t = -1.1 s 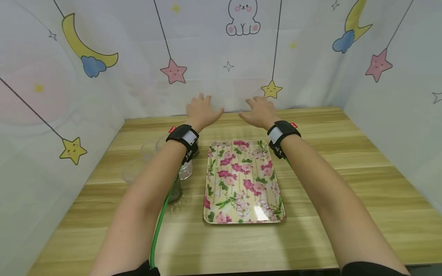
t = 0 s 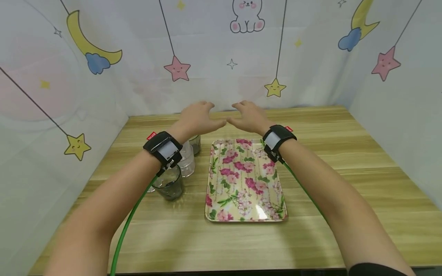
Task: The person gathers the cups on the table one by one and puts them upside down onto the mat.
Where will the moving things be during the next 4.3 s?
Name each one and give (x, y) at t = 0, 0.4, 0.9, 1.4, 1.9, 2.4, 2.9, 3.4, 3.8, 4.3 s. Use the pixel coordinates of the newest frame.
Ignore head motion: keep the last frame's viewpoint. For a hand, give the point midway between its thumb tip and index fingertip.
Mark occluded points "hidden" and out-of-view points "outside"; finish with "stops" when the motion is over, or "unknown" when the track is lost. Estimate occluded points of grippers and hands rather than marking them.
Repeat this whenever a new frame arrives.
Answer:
left hand: (216, 115) (210, 120) (185, 128) (170, 138) (165, 149) (165, 151) (166, 150) (166, 150) (166, 149) (165, 144)
right hand: (226, 113) (217, 117) (205, 124) (190, 136) (182, 146) (180, 152) (180, 151) (180, 151) (181, 150) (180, 144)

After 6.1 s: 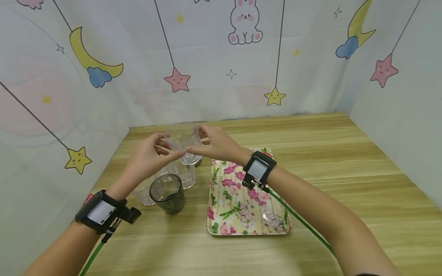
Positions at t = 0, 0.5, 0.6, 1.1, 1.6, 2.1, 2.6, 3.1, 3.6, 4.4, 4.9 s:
clear faceted cup: (186, 143) (191, 140) (191, 140) (193, 138) (188, 136) (189, 136) (193, 135) (193, 134) (194, 133) (197, 132) (199, 132)
left hand: (175, 144) (180, 140) (181, 140) (183, 141) (186, 144) (188, 144) (186, 144) (183, 143) (181, 141) (179, 140) (182, 138)
right hand: (187, 141) (193, 139) (194, 139) (196, 137) (193, 136) (195, 136) (198, 135) (201, 135) (205, 135) (207, 137) (210, 137)

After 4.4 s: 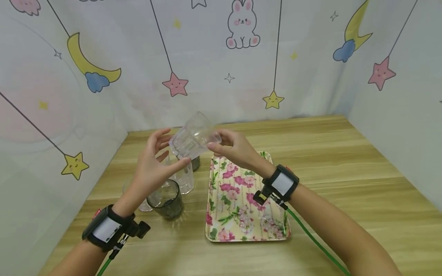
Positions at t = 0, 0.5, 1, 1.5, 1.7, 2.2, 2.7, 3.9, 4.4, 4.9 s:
clear faceted cup: (194, 136) (196, 136) (199, 138) (200, 138) (201, 139) (202, 145) (205, 152) (206, 158) (208, 157) (210, 155)
left hand: (177, 144) (179, 142) (181, 142) (184, 142) (184, 143) (185, 148) (187, 152) (192, 156) (194, 150) (196, 144)
right hand: (205, 141) (207, 142) (208, 143) (210, 147) (210, 147) (211, 139) (203, 147) (195, 163) (199, 159) (202, 155)

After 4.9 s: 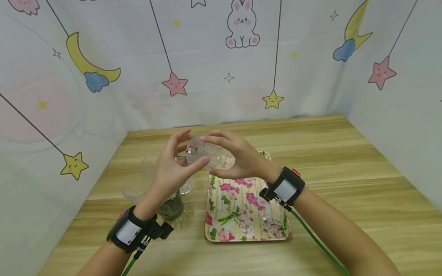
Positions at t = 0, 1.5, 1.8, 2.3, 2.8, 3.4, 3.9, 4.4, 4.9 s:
clear faceted cup: (209, 155) (214, 152) (214, 150) (215, 151) (217, 154) (222, 150) stops
left hand: (196, 144) (202, 150) (203, 149) (207, 152) (209, 154) (211, 149) (217, 150) stops
right hand: (202, 155) (208, 153) (210, 153) (215, 143) (214, 149) (218, 145) (222, 145) stops

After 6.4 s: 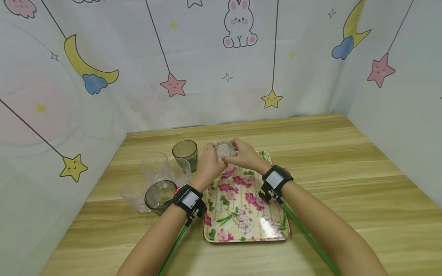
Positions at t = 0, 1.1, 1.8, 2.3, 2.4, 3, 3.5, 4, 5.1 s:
left hand: (217, 154) (217, 153) (210, 160) (186, 173) (181, 176) (157, 189) (153, 197) (155, 203) (155, 199)
right hand: (220, 152) (222, 145) (213, 152) (200, 165) (197, 167) (179, 184) (175, 191) (172, 194) (171, 189)

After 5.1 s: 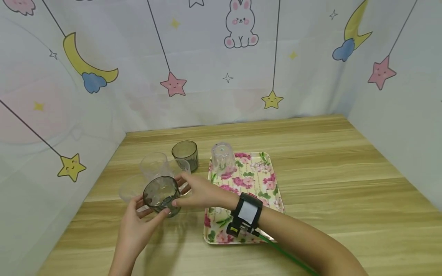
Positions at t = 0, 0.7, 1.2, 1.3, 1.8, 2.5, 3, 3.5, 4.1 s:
smoky gray faceted cup: (162, 196) (169, 186) (179, 182) (182, 180) (190, 174) (201, 170) (201, 169) (201, 169) (197, 166)
left hand: (154, 200) (161, 189) (170, 185) (173, 183) (181, 178) (187, 174) (195, 176) (192, 176) (179, 175)
right hand: (171, 190) (178, 180) (186, 175) (188, 174) (196, 169) (204, 167) (205, 166) stops

